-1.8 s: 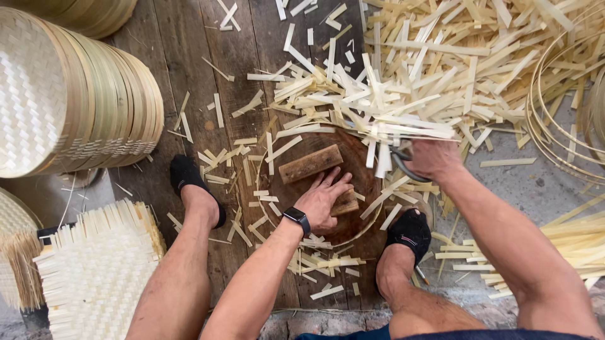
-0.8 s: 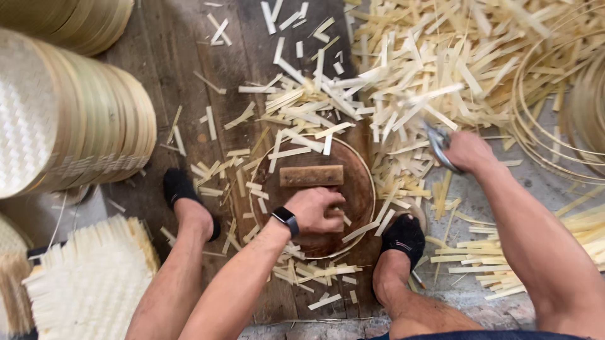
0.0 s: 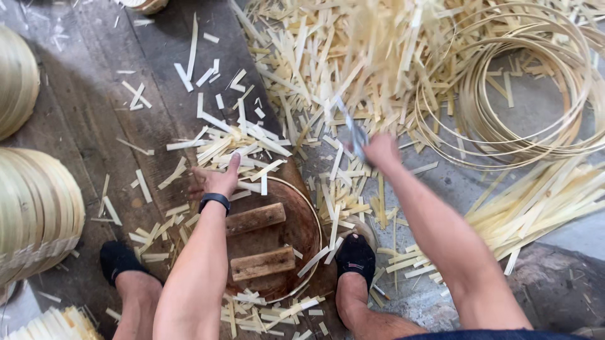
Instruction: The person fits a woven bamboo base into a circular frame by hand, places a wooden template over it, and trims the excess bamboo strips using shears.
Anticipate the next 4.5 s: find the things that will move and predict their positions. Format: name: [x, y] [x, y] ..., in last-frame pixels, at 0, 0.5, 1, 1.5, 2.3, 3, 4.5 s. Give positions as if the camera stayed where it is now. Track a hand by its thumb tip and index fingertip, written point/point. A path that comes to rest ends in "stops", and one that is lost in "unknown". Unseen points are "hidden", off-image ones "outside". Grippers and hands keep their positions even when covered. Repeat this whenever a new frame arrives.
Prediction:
metal shears: [354, 134] [365, 162] [348, 170] stops
round woven bamboo tray: [320, 238] [320, 238] [320, 225] [261, 229] [263, 220] [262, 212] [222, 204]
bunch of bamboo offcuts: [373, 57] [338, 51] [338, 51] [338, 51] hidden hidden hidden
left hand: [239, 154]/[189, 167] [303, 92]/[290, 80] [279, 168]/[272, 167] [216, 191]/[214, 190] [208, 253]/[209, 251] [233, 271]/[237, 270] [133, 175]/[145, 177]
right hand: [345, 147]/[369, 156] [364, 184]/[379, 169] [310, 194]/[312, 197] [315, 218]/[323, 212] [316, 213]/[321, 207] [285, 240]/[289, 205] [316, 223]/[301, 231]

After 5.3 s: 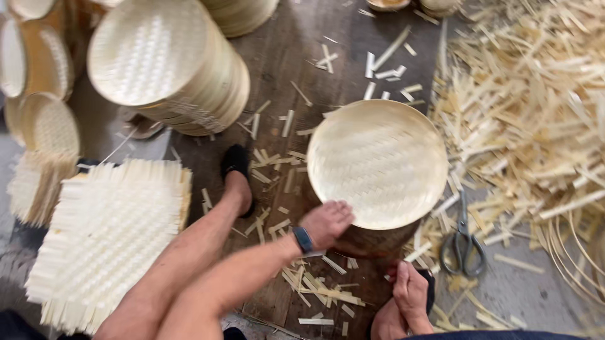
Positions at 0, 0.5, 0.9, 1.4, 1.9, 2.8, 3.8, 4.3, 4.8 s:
round woven bamboo tray: [377, 164] [158, 30] [155, 39] [148, 39] [164, 39] stops
square woven bamboo mat: [109, 241] [109, 241] [109, 241] [109, 241] [117, 243] outside [372, 185] [369, 176] [369, 176]
long flat bamboo strip: hidden hidden hidden hidden hidden hidden [436, 213] [441, 219] outside
left hand: [339, 222]/[353, 212] [165, 98]/[176, 83] [165, 103]/[173, 87] [163, 103]/[170, 89] [190, 186]/[160, 167] outside [389, 228]/[377, 192] [384, 217]/[375, 176] [389, 218]/[380, 177]
right hand: [401, 264]/[391, 266] [405, 247]/[396, 248] [404, 241]/[399, 245] [404, 239]/[399, 241] [404, 240]/[399, 241] [402, 237]/[398, 238] [425, 259]/[429, 245] [437, 273]/[432, 277] outside

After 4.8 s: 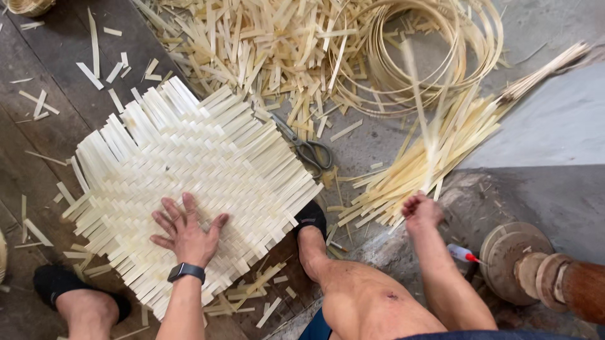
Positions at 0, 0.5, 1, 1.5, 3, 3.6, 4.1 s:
square woven bamboo mat: [194, 189] [185, 186] [195, 180] [195, 181] [166, 205] [174, 209] [166, 205]
left hand: [226, 216]/[185, 192] [220, 215]/[175, 194] [224, 207]/[185, 185] [226, 207]/[184, 185] [163, 232]/[128, 239] [167, 231]/[130, 236] [162, 229]/[123, 234]

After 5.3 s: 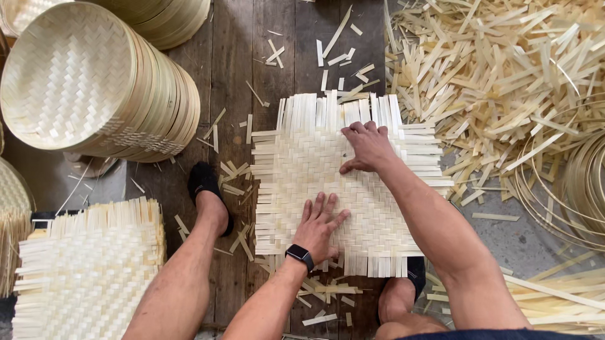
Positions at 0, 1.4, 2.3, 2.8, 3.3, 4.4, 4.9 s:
square woven bamboo mat: [340, 184] [343, 183] [345, 187] [351, 182] [355, 185] [362, 232] [362, 232]
thin bamboo hoop: hidden outside outside [604, 204] outside [445, 272] [439, 272]
left hand: [338, 251]/[348, 209] [342, 256]/[350, 207] [342, 256]/[352, 207] [345, 250]/[355, 202] [349, 251]/[358, 203] [359, 193]/[380, 233] [346, 176]/[352, 228]
right hand: [342, 175]/[345, 129] [579, 232]/[582, 228] [547, 238]/[554, 241] [535, 240]/[557, 251] [579, 210]/[580, 216] [387, 223]/[445, 199] [374, 202]/[406, 209]

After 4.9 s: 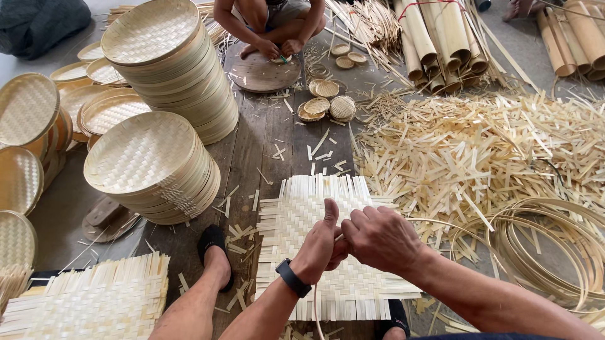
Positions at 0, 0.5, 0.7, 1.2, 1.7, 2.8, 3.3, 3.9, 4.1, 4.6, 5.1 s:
square woven bamboo mat: [331, 250] [331, 250] [331, 250] [331, 250] [331, 250] [331, 250] [331, 250] [331, 250] [331, 250] [331, 250] [320, 209]
thin bamboo hoop: [388, 274] [348, 184] [353, 231] [346, 253] [345, 209] [310, 250] [309, 253] [310, 248] [317, 255] [315, 262] [318, 250]
left hand: [325, 202]/[328, 244] [253, 179]/[271, 188] [269, 181]/[278, 194] [283, 187]/[287, 202] [268, 196]/[282, 212] [257, 253]/[254, 240] [258, 256]/[254, 251] [258, 255]/[254, 253] [262, 259]/[258, 257] [260, 253]/[257, 250] [311, 196]/[312, 195]
right hand: [342, 231]/[363, 235] [446, 167]/[417, 177] [429, 178]/[414, 192] [412, 195]/[408, 216] [424, 194]/[412, 211] [360, 243]/[363, 235] [361, 245]/[364, 245] [362, 244]/[366, 243] [366, 249]/[368, 249] [361, 251]/[364, 248] [294, 291]/[294, 262]

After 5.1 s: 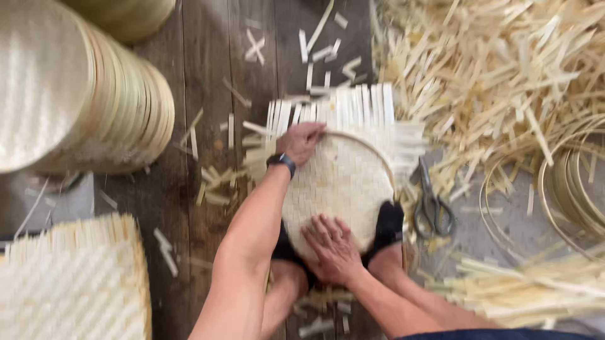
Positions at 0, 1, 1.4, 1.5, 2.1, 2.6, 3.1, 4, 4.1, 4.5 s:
metal shears: [430, 203] [430, 203] [430, 203] [430, 203] [430, 203] [430, 203] [414, 221] [418, 225] [416, 226] [420, 250]
square woven bamboo mat: [336, 189] [328, 202] [318, 205] [318, 205] [316, 211] [326, 212] [324, 222] [328, 222] [325, 224] [322, 221]
thin bamboo hoop: [336, 198] [327, 206] [318, 208] [318, 208] [317, 215] hidden hidden hidden hidden hidden
left hand: [324, 134]/[327, 130] [288, 146]/[282, 154] [243, 182]/[249, 195] [234, 190]/[237, 208] [254, 195]/[258, 200] [235, 198]/[262, 203] [344, 211]/[304, 193] [358, 233]/[310, 195] [363, 221]/[308, 197] [361, 211]/[304, 193]
right hand: [306, 257]/[304, 227] [373, 148]/[372, 159] [432, 153]/[428, 167] [464, 167]/[471, 181] [372, 209]/[378, 215] [409, 201]/[400, 193] [406, 245]/[424, 236] [409, 240]/[429, 230] [411, 245]/[431, 233] [413, 260]/[429, 258]

